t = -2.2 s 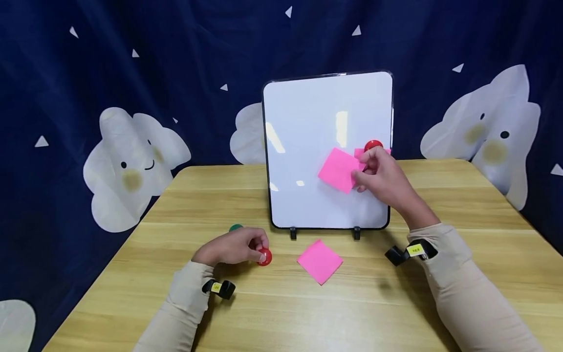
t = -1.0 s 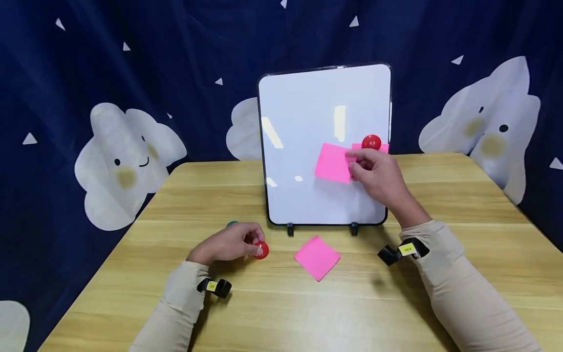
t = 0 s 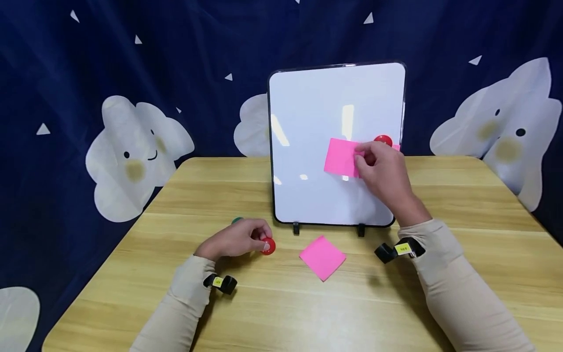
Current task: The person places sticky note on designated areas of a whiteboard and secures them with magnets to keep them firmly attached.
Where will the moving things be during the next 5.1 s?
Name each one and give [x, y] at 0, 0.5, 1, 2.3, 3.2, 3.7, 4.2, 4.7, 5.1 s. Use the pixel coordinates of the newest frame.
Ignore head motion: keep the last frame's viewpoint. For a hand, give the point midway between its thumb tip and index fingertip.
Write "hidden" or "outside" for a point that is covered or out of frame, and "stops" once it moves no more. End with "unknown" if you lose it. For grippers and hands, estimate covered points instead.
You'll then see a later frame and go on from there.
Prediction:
red round magnet: [267, 246] [269, 246] [270, 246] [269, 244] [274, 229] [288, 218] [304, 203] [318, 187] [323, 178]
left hand: [267, 245] [268, 245] [268, 244] [269, 243] [272, 228] [284, 218] [298, 204] [312, 188] [317, 179]

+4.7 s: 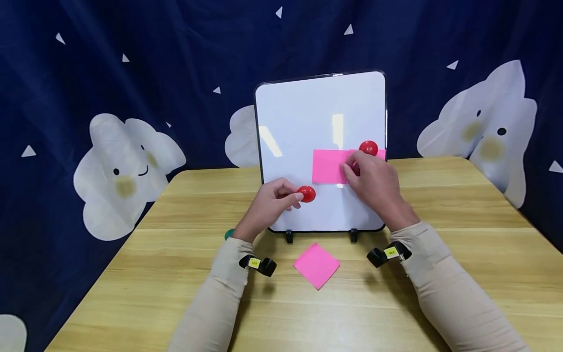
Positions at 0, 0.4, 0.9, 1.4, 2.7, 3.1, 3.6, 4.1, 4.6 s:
red round magnet: [306, 194] [311, 185] [316, 171] [317, 167] [328, 152] stops
left hand: [300, 195] [305, 186] [311, 171] [312, 167] [323, 151] stops

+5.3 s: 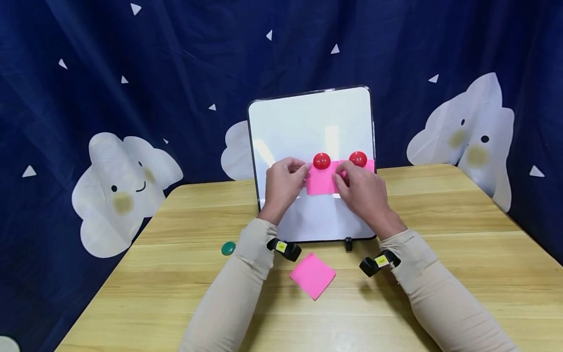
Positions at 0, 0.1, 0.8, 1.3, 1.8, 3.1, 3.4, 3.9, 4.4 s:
left hand: [308, 166] [305, 170] [290, 190] [288, 197] [279, 203] [249, 214] [240, 222] [229, 228] [228, 228]
right hand: [336, 176] [336, 176] [333, 178] [324, 201] [310, 226] [306, 259] [306, 262] [308, 263] [311, 264]

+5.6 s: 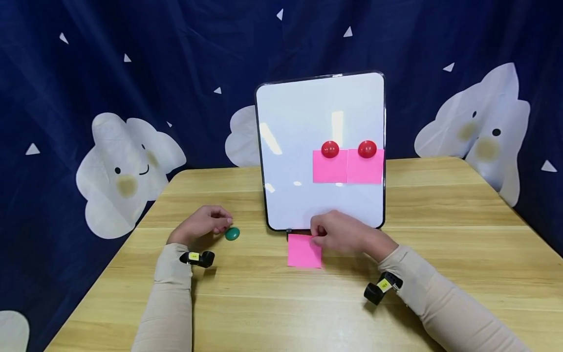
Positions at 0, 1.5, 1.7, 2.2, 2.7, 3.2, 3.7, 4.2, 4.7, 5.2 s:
pink sticky note: [304, 251] [304, 219] [304, 213] [298, 205] [297, 186] [295, 175] [295, 171] stops
right hand: [312, 243] [315, 209] [315, 204] [306, 196] [306, 181] [304, 170] [299, 167] [304, 163] stops

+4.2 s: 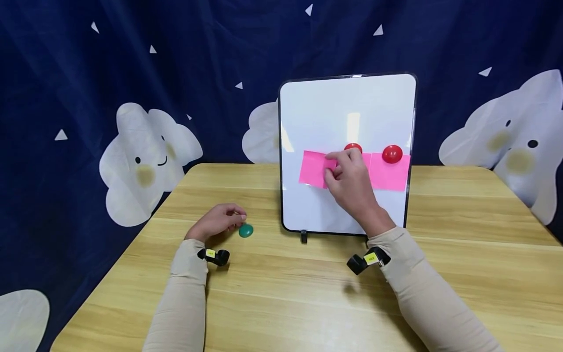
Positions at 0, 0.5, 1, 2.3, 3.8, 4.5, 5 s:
left hand: [243, 218] [243, 217] [242, 216] [242, 217] [245, 232] [247, 228] [248, 225]

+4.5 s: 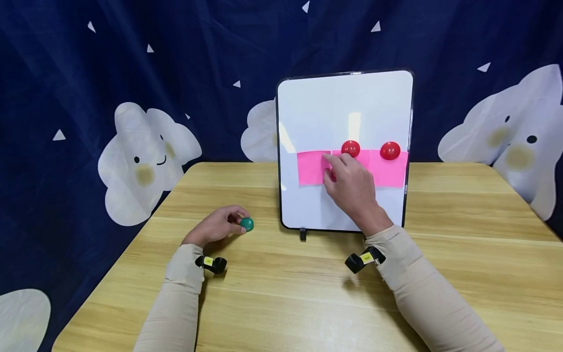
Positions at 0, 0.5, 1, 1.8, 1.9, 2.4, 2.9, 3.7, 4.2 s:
green round magnet: [246, 224] [248, 222] [249, 220] [251, 209] [251, 209] [253, 208] [260, 205] [281, 181] [292, 178]
left hand: [246, 226] [247, 223] [248, 219] [247, 208] [248, 208] [250, 207] [255, 203] [276, 181] [286, 178]

